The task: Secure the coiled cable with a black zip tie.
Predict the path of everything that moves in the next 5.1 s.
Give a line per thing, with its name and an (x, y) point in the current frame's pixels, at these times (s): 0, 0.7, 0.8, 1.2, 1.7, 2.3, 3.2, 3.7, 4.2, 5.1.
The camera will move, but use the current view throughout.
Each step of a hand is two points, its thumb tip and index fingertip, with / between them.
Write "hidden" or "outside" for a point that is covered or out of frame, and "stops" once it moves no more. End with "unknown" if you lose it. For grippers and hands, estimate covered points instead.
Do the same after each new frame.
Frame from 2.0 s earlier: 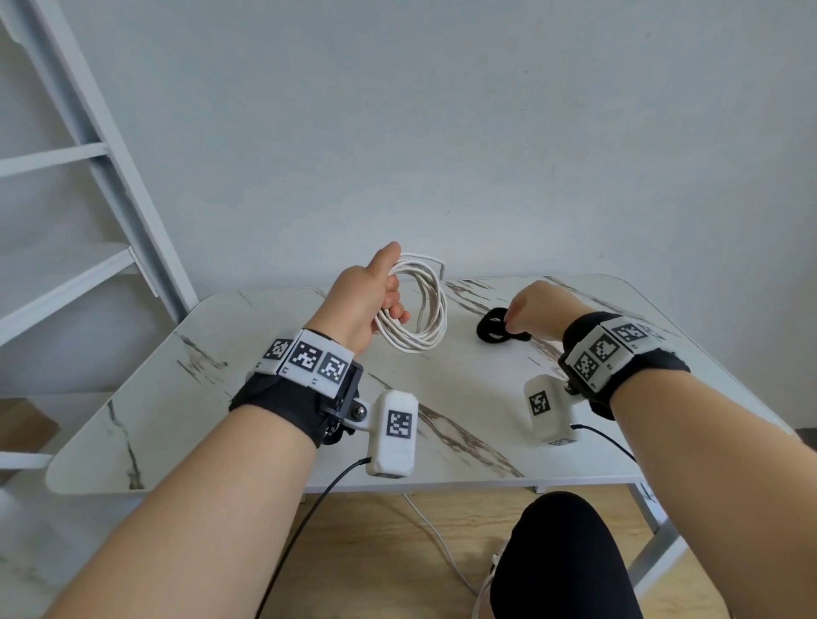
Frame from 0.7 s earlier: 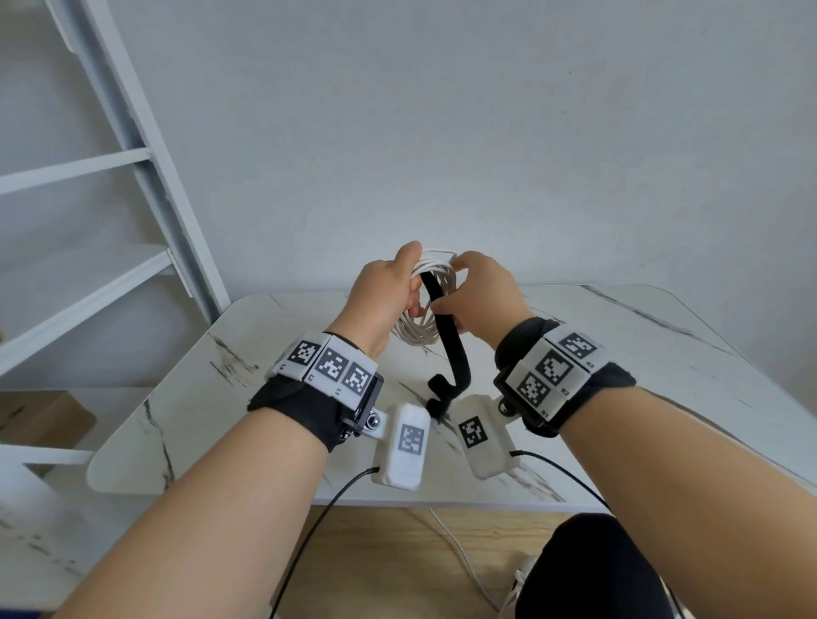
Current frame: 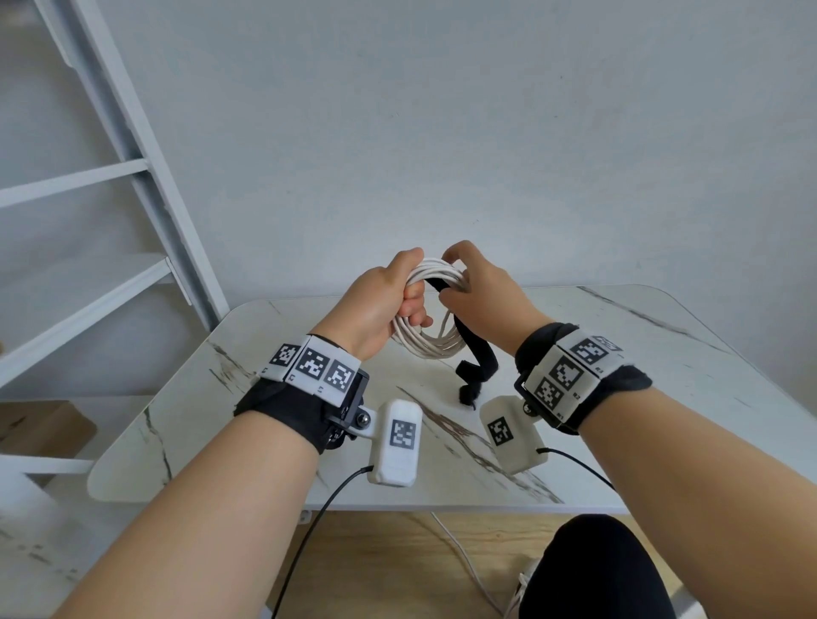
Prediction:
white coiled cable: (430, 309) (430, 316) (430, 315) (428, 318) (424, 326) (420, 331) (389, 315) (380, 311) (376, 312) (380, 322)
black strap tie: (479, 347) (472, 354) (474, 354) (459, 355) (442, 326) (429, 327) (395, 316) (384, 311) (377, 310) (405, 285)
left hand: (422, 253)/(408, 292) (424, 259)/(405, 295) (423, 258)/(406, 294) (414, 261)/(397, 296) (416, 271)/(406, 307) (413, 278)/(403, 307) (371, 269)/(368, 290) (354, 280)/(363, 279) (350, 268)/(354, 291) (365, 278)/(362, 300)
right hand: (453, 292)/(444, 267) (452, 293)/(449, 291) (459, 293)/(450, 273) (437, 302)/(436, 281) (456, 264)/(455, 244) (457, 259)/(455, 249) (397, 351)/(420, 349) (408, 346)/(412, 343) (381, 371)/(398, 339) (418, 266)/(417, 274)

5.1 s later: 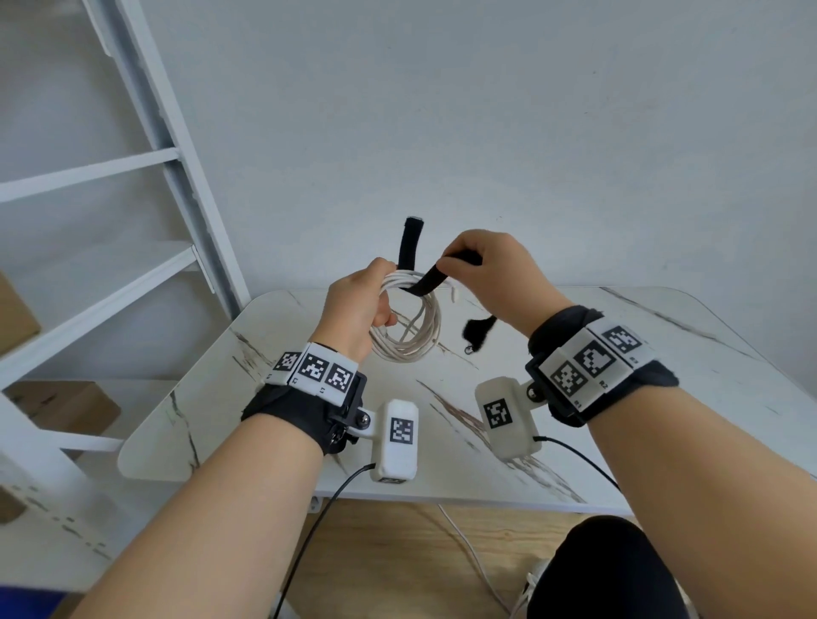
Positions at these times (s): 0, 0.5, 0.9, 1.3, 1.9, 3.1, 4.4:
white coiled cable: (405, 315) (430, 314) (434, 313) (433, 313) (417, 309) (426, 298) (428, 307)
black strap tie: (431, 278) (440, 275) (445, 269) (443, 269) (423, 268) (431, 258) (438, 267)
left hand: (391, 271)/(388, 293) (417, 252)/(418, 277) (443, 274)/(434, 268) (440, 278)/(431, 262) (423, 266)/(410, 256) (430, 253)/(419, 250) (423, 265)/(419, 265)
right hand: (445, 260)/(444, 268) (447, 261)/(444, 275) (444, 265)/(446, 282) (446, 303)/(446, 307) (466, 271)/(459, 270) (447, 312)/(436, 291) (458, 254)/(448, 248)

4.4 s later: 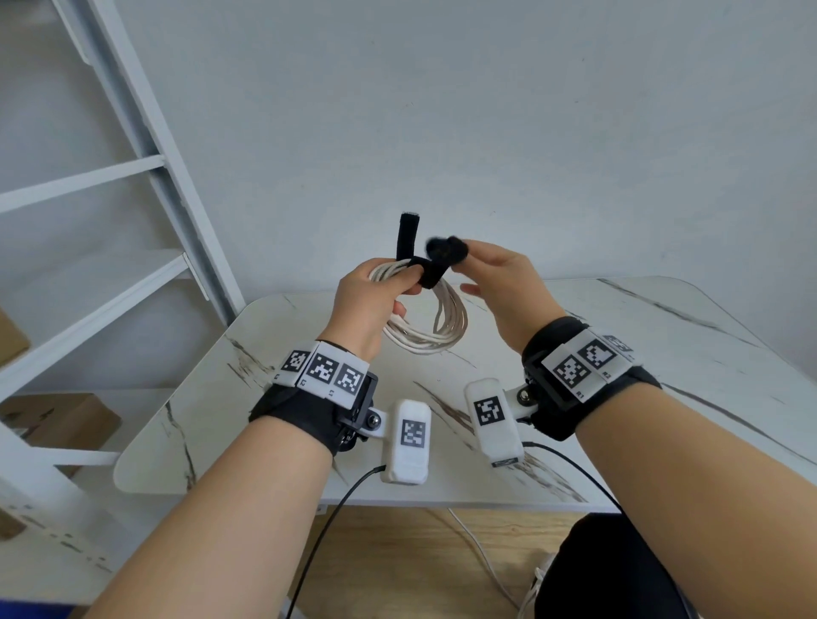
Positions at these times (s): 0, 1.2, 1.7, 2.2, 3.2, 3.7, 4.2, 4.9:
white coiled cable: (421, 308) (432, 301) (426, 299) (425, 294) (389, 309) (409, 317) (411, 316) (396, 313)
black strap tie: (429, 267) (440, 261) (436, 260) (435, 256) (397, 278) (428, 273) stops
left hand: (414, 265)/(410, 265) (430, 258)/(425, 256) (426, 254)/(416, 253) (423, 248)/(415, 251) (380, 271)/(375, 270) (413, 282)/(415, 271) (403, 254)/(412, 271) (407, 267)/(410, 264)
right hand: (449, 253)/(438, 246) (455, 277)/(436, 289) (437, 292)/(410, 290) (437, 283)/(440, 267) (420, 238)/(416, 252) (430, 234)/(418, 240) (425, 239)/(423, 259) (431, 240)/(422, 255)

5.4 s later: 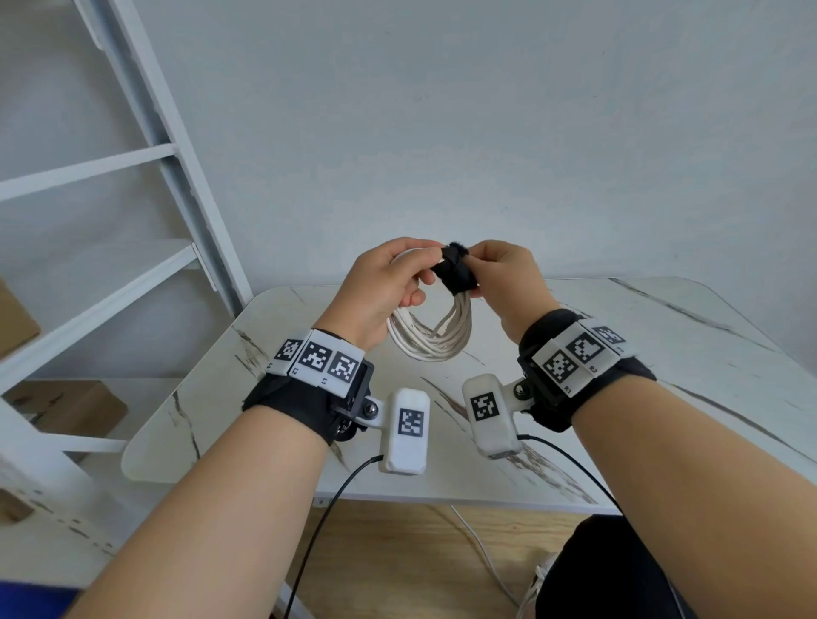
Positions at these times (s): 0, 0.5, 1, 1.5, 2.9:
white coiled cable: (429, 311) (425, 314) (426, 301) (423, 295) (462, 310)
black strap tie: (454, 269) (449, 271) (430, 261) (418, 254) (433, 301)
left hand: (433, 255)/(440, 254) (423, 258)/(432, 260) (396, 250)/(412, 260) (390, 263)/(404, 264) (422, 323)/(425, 322)
right hand: (462, 264)/(461, 275) (463, 252)/(462, 262) (468, 261)/(459, 277) (443, 307)/(447, 304) (492, 294)/(494, 284)

